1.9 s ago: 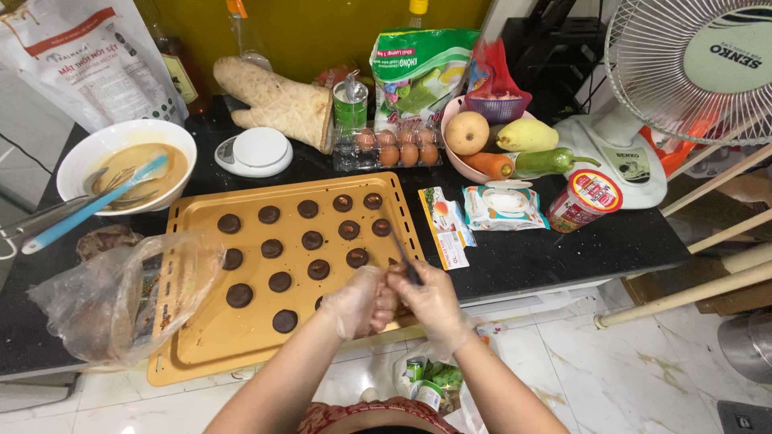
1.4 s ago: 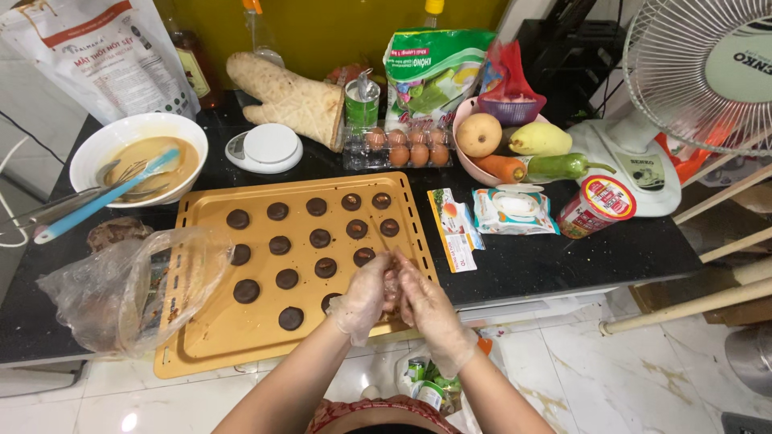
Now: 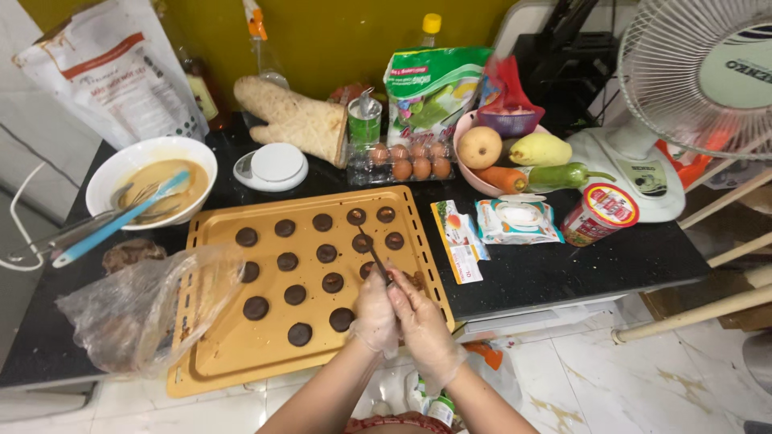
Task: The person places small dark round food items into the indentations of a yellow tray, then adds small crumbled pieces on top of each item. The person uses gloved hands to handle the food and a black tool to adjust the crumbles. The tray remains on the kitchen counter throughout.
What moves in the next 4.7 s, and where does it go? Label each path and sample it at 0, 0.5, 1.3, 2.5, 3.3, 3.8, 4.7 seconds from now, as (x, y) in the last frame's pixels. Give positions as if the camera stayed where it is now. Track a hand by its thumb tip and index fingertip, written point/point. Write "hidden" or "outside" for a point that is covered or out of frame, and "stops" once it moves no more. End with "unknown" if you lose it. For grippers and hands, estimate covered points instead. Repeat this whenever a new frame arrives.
black knife: (385, 274) (420, 295) (408, 288) (410, 292) (438, 301) (424, 292) (460, 256)
left hand: (378, 267)/(394, 274) (382, 267)/(385, 292) (333, 256)/(328, 243) (314, 243)/(314, 241) (403, 290)/(411, 299) (407, 300)/(413, 306) (413, 310)/(409, 293)
right hand: (392, 293)/(389, 273) (426, 282)/(411, 302) (416, 304)/(408, 290) (410, 329)/(421, 315) (419, 310)/(418, 294) (417, 305)/(416, 297) (460, 277)/(475, 255)

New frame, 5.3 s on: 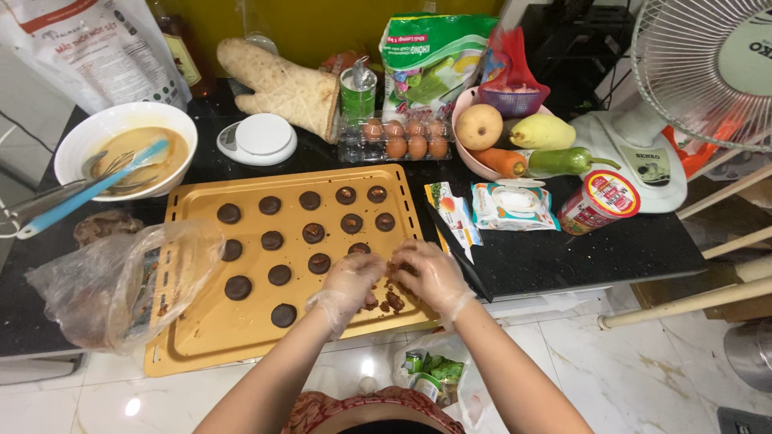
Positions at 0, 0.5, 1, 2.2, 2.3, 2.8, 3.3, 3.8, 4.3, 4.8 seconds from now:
left hand: (384, 266)/(386, 266) (391, 266)/(403, 270) (390, 261)/(389, 279) (379, 258)/(377, 279) (378, 256)/(378, 280) (386, 262)/(380, 282) (380, 238)/(397, 267) (396, 269)/(399, 284) (396, 261)/(394, 279) (390, 253)/(392, 273)
right hand: (396, 274)/(395, 260) (401, 289)/(397, 263) (396, 272)/(394, 271) (400, 280)/(398, 257) (399, 271)/(393, 259) (394, 283)/(393, 275) (409, 266)/(407, 248) (404, 280)/(405, 265) (394, 276)/(397, 272) (396, 269)/(403, 272)

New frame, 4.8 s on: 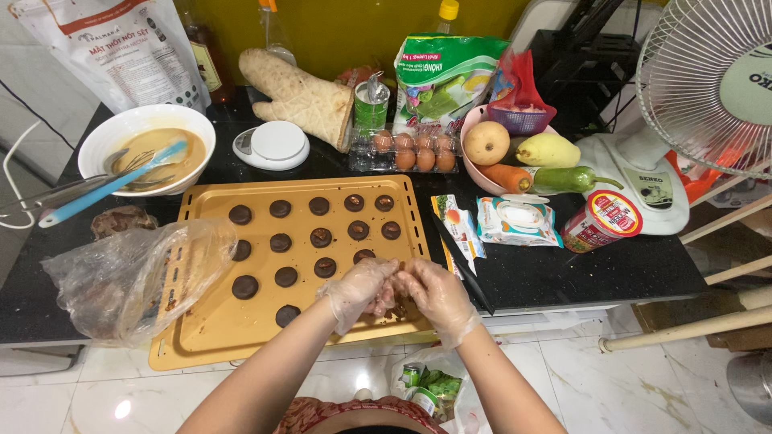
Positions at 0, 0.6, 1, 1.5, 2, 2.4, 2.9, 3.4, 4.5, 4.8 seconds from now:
clear plastic bag of nuts: (136, 281) (136, 281) (136, 281) (136, 281) (136, 281) (136, 281) (136, 281) (136, 281) (121, 270) (106, 284)
left hand: (394, 261)/(396, 281) (400, 268)/(408, 275) (399, 269)/(397, 284) (405, 266)/(405, 289) (396, 258)/(410, 275) (342, 246)/(352, 246) (277, 237)/(280, 237) (277, 235)/(274, 235) (81, 280)/(73, 271) (64, 308)/(57, 285)
right hand: (400, 276)/(407, 280) (399, 272)/(400, 271) (399, 277)/(389, 286) (408, 273)/(397, 274) (404, 281)/(406, 262) (412, 273)/(411, 257) (409, 281)/(405, 270) (411, 282)/(411, 272) (150, 277)/(133, 269) (118, 272)/(110, 267)

